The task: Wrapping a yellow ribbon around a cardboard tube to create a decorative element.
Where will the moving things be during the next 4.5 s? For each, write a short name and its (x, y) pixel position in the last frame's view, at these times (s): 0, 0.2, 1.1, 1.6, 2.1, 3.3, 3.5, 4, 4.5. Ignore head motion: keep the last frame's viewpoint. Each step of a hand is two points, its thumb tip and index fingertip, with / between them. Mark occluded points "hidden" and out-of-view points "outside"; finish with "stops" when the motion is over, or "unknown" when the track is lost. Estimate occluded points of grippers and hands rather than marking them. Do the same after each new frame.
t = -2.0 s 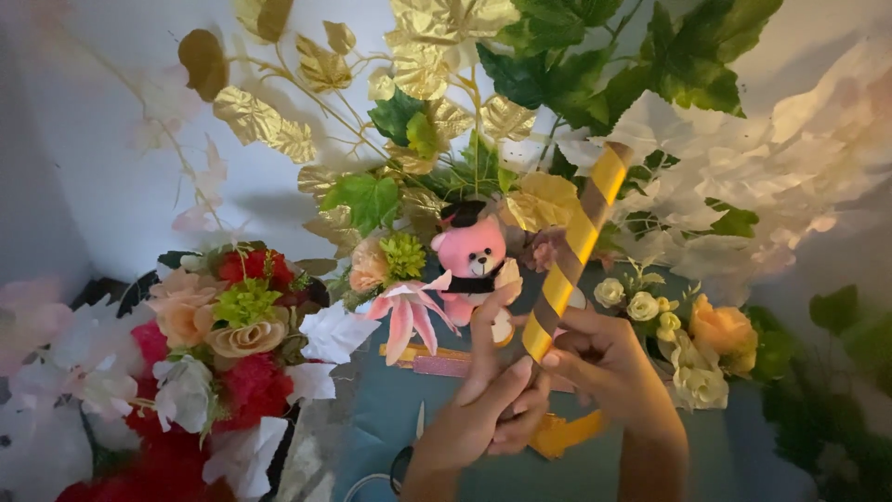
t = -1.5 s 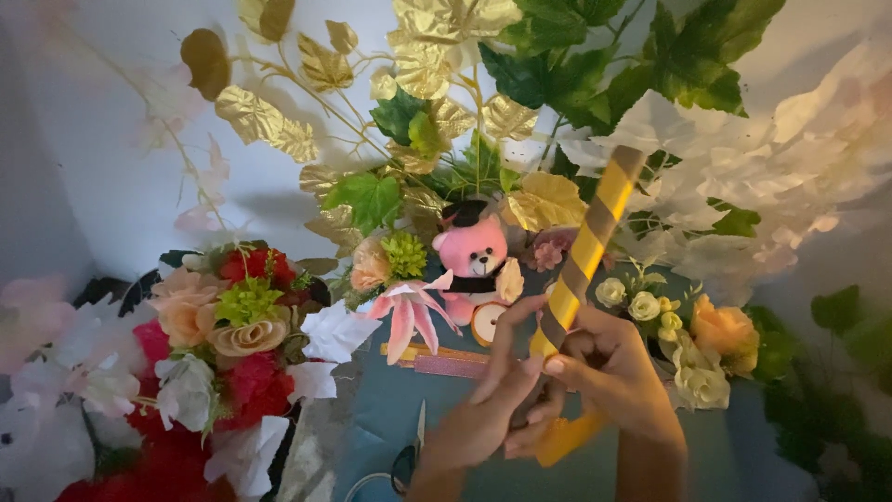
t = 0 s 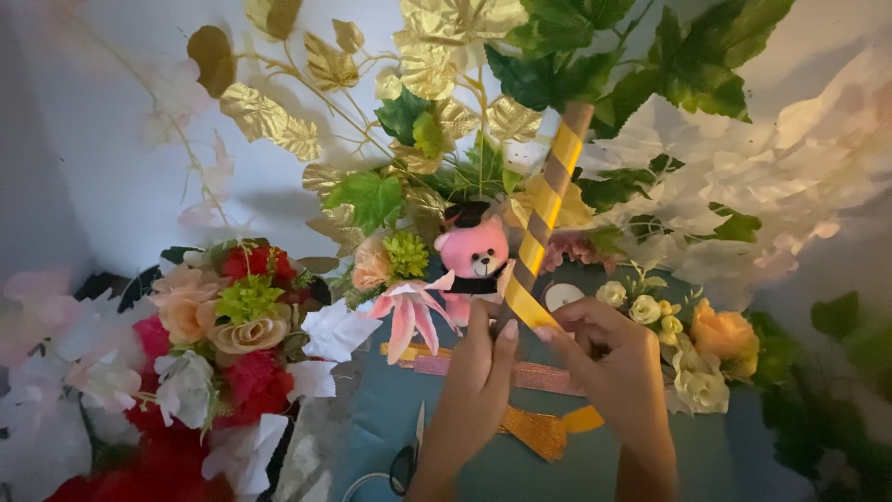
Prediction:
brown cardboard tube: (541, 227) (555, 235) (585, 266) (624, 240) (555, 239) (561, 232) (561, 232) (595, 246) (599, 253)
yellow satin ribbon: (531, 257) (543, 263) (570, 298) (614, 257) (544, 270) (541, 288) (541, 288) (584, 262) (583, 286)
left hand: (511, 323)/(516, 325) (514, 328)/(517, 296) (530, 344)/(558, 385) (548, 338)/(564, 345) (518, 321)/(533, 330) (498, 327)/(534, 290) (498, 328)/(537, 291) (507, 334)/(563, 313) (514, 356)/(600, 338)
right hand: (542, 328)/(547, 333) (536, 327)/(537, 331) (556, 358)/(542, 357) (559, 341)/(568, 350) (555, 342)/(561, 338) (545, 355)/(549, 346) (545, 356)/(548, 346) (547, 369)/(552, 343) (547, 391)/(534, 388)

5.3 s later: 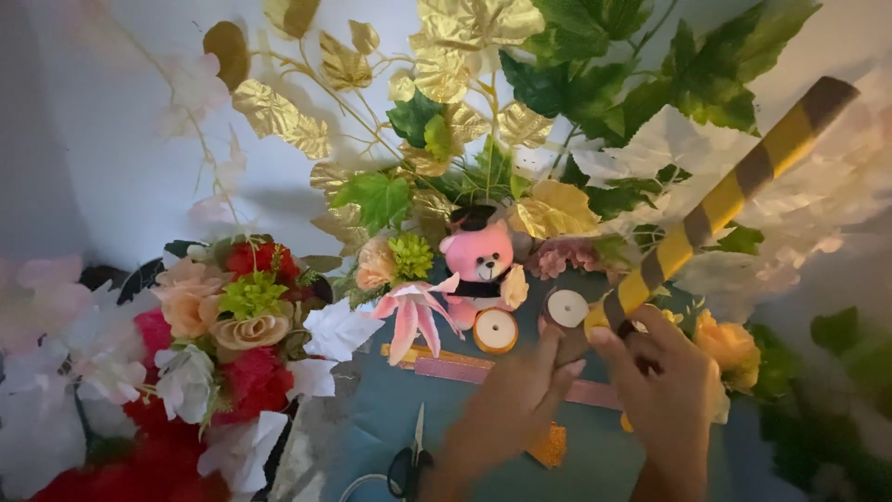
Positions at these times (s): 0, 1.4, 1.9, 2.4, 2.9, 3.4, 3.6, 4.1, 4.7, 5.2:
brown cardboard tube: (697, 226) (664, 190) (661, 198) (672, 208) (681, 219) (682, 228) (679, 231) (483, 236) (442, 250) (410, 250)
yellow satin ribbon: (672, 254) (643, 222) (644, 228) (655, 240) (660, 252) (662, 259) (659, 262) (495, 288) (475, 301) (456, 300)
left hand: (578, 362)/(570, 333) (560, 348)/(582, 326) (563, 358)/(573, 392) (560, 369)/(576, 408) (557, 376)/(576, 421) (555, 381)/(560, 432) (560, 381)/(579, 436) (517, 332)/(514, 308) (504, 327)/(490, 304) (490, 328)/(477, 306)
right hand: (598, 327)/(604, 335) (591, 344)/(596, 325) (593, 351)/(601, 325) (595, 362)/(590, 339) (598, 377)/(579, 363) (603, 379)/(571, 372) (598, 377)/(576, 387) (511, 360)/(526, 370) (515, 372)/(521, 344) (537, 361)/(535, 349)

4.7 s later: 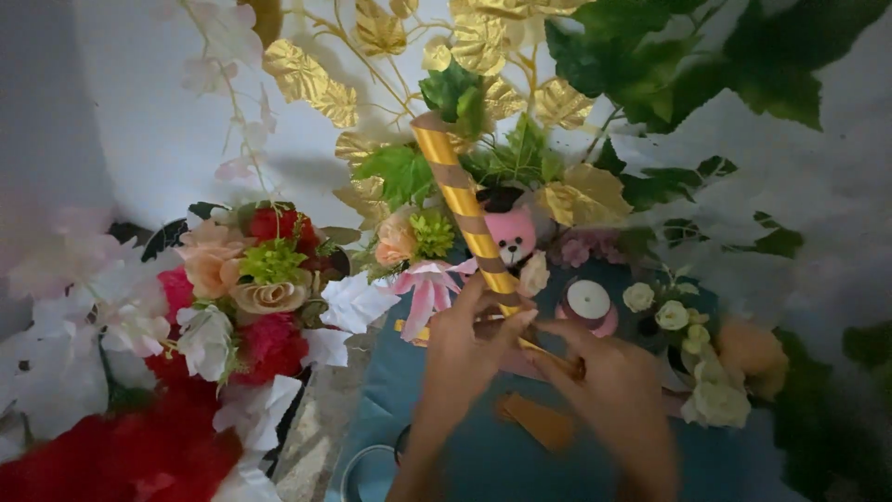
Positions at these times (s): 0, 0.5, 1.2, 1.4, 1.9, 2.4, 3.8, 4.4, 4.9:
brown cardboard tube: (471, 226) (439, 223) (367, 241) (359, 253) (367, 277) (371, 274) (360, 279) stops
yellow satin ribbon: (498, 282) (481, 279) (436, 279) (437, 290) (442, 305) (441, 299) (435, 313) (439, 313) (422, 323)
left hand: (530, 310)/(515, 285) (516, 309)/(503, 285) (481, 301)/(468, 273) (476, 312)/(460, 276) (493, 317)/(483, 289) (478, 319)/(469, 290) (483, 324)/(474, 299) (483, 323)/(476, 299) (473, 332)/(468, 310)
right hand: (534, 356)/(541, 329) (560, 347)/(558, 334) (554, 323)/(555, 323) (557, 313)/(557, 322) (549, 307)/(553, 320) (549, 308)/(557, 318) (540, 314)/(550, 324) (580, 307)/(577, 310) (538, 323)/(547, 342)

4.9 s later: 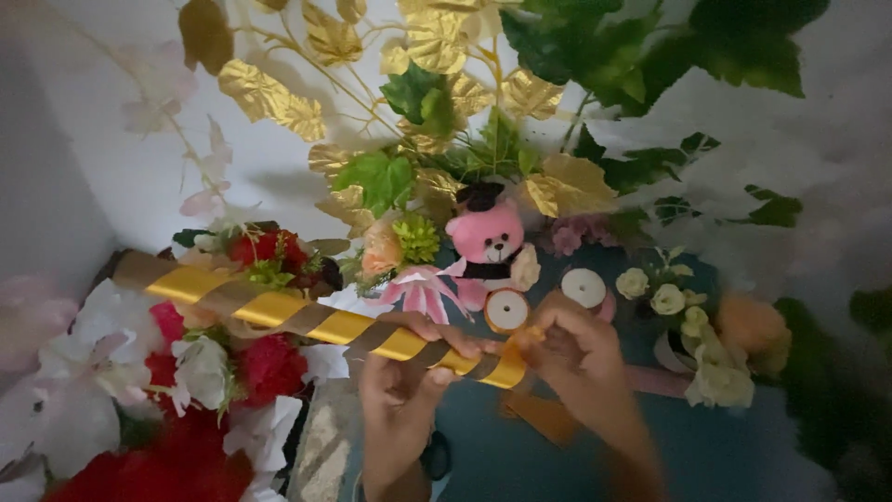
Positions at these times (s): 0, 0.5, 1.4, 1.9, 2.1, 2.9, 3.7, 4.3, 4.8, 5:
brown cardboard tube: (318, 322) (315, 325) (311, 346) (313, 323) (321, 323) (333, 313) (361, 319) (351, 331) (322, 364) (316, 375)
yellow satin ribbon: (401, 344) (384, 336) (390, 361) (380, 334) (388, 335) (422, 330) (411, 333) (400, 339) (400, 355) (411, 355)
left hand: (445, 358)/(439, 335) (421, 359)/(415, 330) (425, 379)/(420, 355) (429, 350)/(419, 319) (433, 349)/(425, 320) (459, 345)/(451, 323) (451, 360)/(448, 322) (440, 360)/(434, 325) (440, 368)/(422, 349) (449, 364)/(430, 348)
right hand: (519, 333)/(532, 351) (492, 372)/(474, 371) (499, 386)/(488, 408) (532, 352)/(538, 336) (523, 367)/(521, 333) (518, 360)/(515, 326) (542, 336)/(538, 331) (527, 340)/(517, 334) (515, 355)/(529, 372) (521, 349)/(517, 356)

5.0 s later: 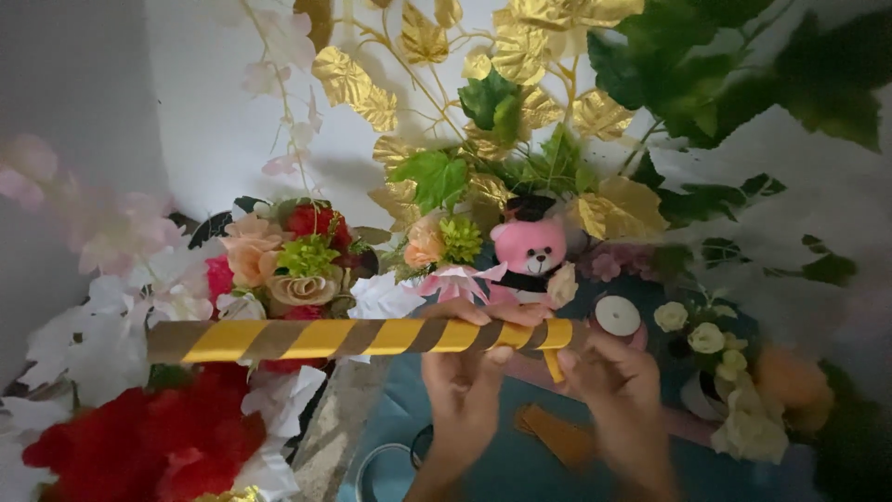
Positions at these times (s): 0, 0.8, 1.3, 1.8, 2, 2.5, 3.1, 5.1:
brown cardboard tube: (365, 337) (376, 294) (372, 291) (383, 307) (378, 308) (394, 302) (402, 292) hidden
yellow satin ribbon: (456, 336) (486, 316) (493, 318) (456, 318) (462, 322) (472, 317) (473, 313) hidden
left hand: (503, 343)/(486, 324) (474, 318)/(465, 294) (482, 319)/(473, 297) (496, 329)/(483, 309) (496, 334)/(489, 312) (506, 329)/(496, 308) (505, 326)/(499, 303) unknown
right hand: (558, 354)/(551, 362) (551, 374)/(559, 357) (552, 365)/(557, 366) (568, 353)/(579, 349) (569, 351)/(580, 350) (573, 336)/(579, 337) (563, 332)/(575, 343) (333, 384)/(347, 386)

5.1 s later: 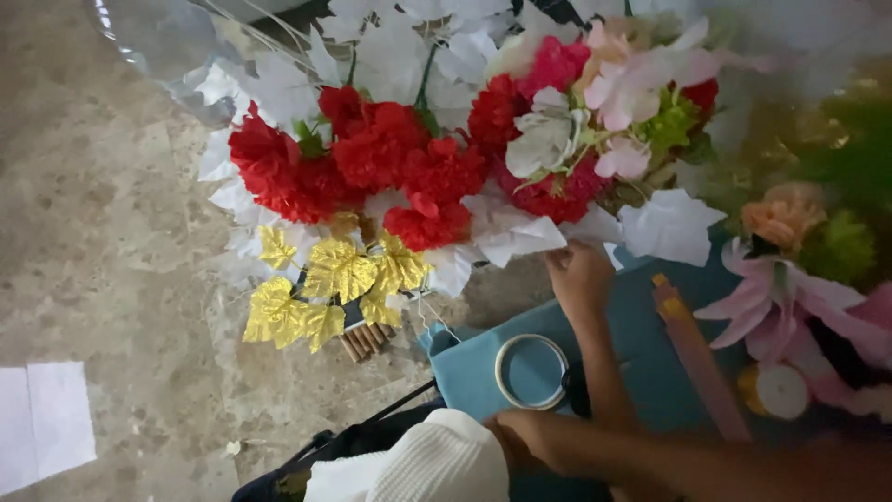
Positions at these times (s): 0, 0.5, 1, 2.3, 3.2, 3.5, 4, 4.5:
right hand: (548, 248)/(554, 260) (546, 240)/(552, 262) (551, 246)/(556, 252) outside outside outside outside outside

